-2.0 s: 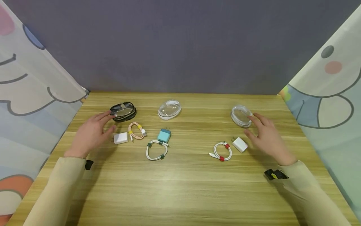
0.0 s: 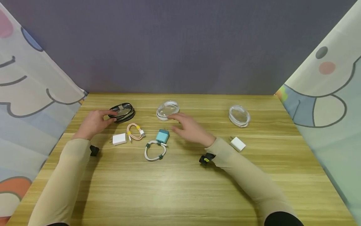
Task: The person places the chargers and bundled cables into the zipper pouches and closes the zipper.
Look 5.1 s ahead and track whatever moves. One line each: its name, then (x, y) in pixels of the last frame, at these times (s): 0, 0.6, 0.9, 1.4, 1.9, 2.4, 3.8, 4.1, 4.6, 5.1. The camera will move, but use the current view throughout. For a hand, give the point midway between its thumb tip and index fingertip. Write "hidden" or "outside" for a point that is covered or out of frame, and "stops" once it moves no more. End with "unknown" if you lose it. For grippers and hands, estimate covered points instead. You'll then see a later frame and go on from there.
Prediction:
peach coiled cable with yellow ties: (135, 132) (135, 132) (135, 132) (135, 132) (134, 133) (134, 132) (135, 124) (134, 124) (132, 122) (131, 122)
right hand: (167, 122) (148, 124) (134, 127) (124, 127) (124, 130) (134, 129) (136, 124) (135, 123) stops

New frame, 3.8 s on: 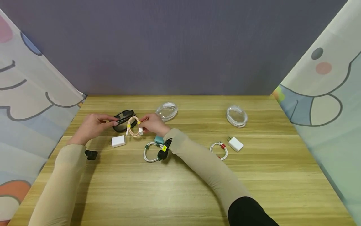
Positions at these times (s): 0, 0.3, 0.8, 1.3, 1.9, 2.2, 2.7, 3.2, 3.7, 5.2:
right hand: (135, 125) (134, 124) (133, 123) (132, 123) (131, 123) (131, 122) (133, 121) (134, 122) (133, 121) (117, 141)

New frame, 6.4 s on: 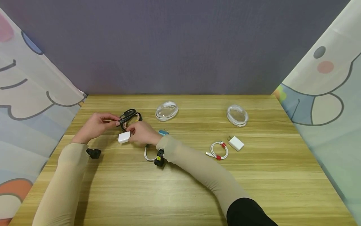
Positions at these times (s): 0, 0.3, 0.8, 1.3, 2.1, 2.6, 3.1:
white charger: (125, 137) (128, 131) (134, 124) stops
left hand: (115, 122) (115, 122) (115, 122) (116, 123) (117, 124) (123, 126) (126, 127)
right hand: (124, 137) (128, 132) (134, 124) (135, 122) (136, 120) (141, 119) (156, 121)

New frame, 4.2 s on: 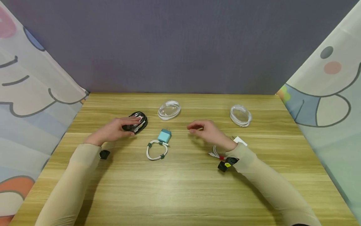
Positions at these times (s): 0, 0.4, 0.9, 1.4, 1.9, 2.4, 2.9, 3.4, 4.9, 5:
black-rimmed clear zipper pouch: (136, 122) (133, 128) (133, 141) (137, 154) (148, 156) (148, 155) (159, 156) (170, 154) (178, 151) (179, 151)
white charger: (139, 124) (136, 129) (136, 140) (142, 153) (153, 153) (153, 153) (164, 154) (176, 152) (185, 151) (185, 150)
white coiled cable with green ties: (157, 150) (157, 150) (157, 150) (162, 152) (172, 151) (172, 152) (176, 142) (179, 134) stops
left hand: (134, 129) (131, 134) (130, 145) (135, 160) (146, 163) (147, 163) (157, 164) (166, 167) (174, 162) (173, 162)
right hand: (188, 130) (191, 133) (191, 133) (191, 133) (188, 137) (173, 171) (174, 158) (181, 149) (187, 143) (186, 143)

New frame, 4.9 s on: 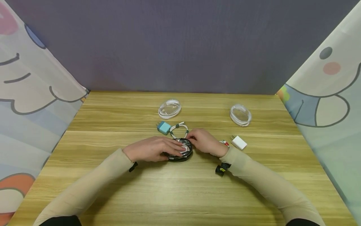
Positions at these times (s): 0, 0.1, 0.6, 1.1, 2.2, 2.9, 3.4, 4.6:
black-rimmed clear zipper pouch: (179, 150) (179, 149) (179, 149) (179, 148) (179, 149) (179, 145) (179, 145) (179, 142)
white charger: (185, 149) (185, 149) (184, 148) (184, 148) (184, 148) (183, 147) hidden (184, 141)
left hand: (175, 160) (174, 161) (176, 159) (176, 158) (177, 155) (181, 150) (176, 157) (178, 150)
right hand: (187, 142) (187, 142) (188, 141) (190, 142) (195, 153) (193, 147) stops

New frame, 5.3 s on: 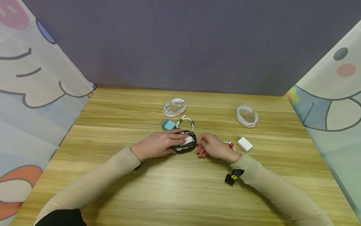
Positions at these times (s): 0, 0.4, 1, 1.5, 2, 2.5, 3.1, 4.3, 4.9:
left hand: (180, 150) (181, 150) (180, 153) (181, 151) (182, 150) (183, 146) (183, 143) (183, 148) (181, 154)

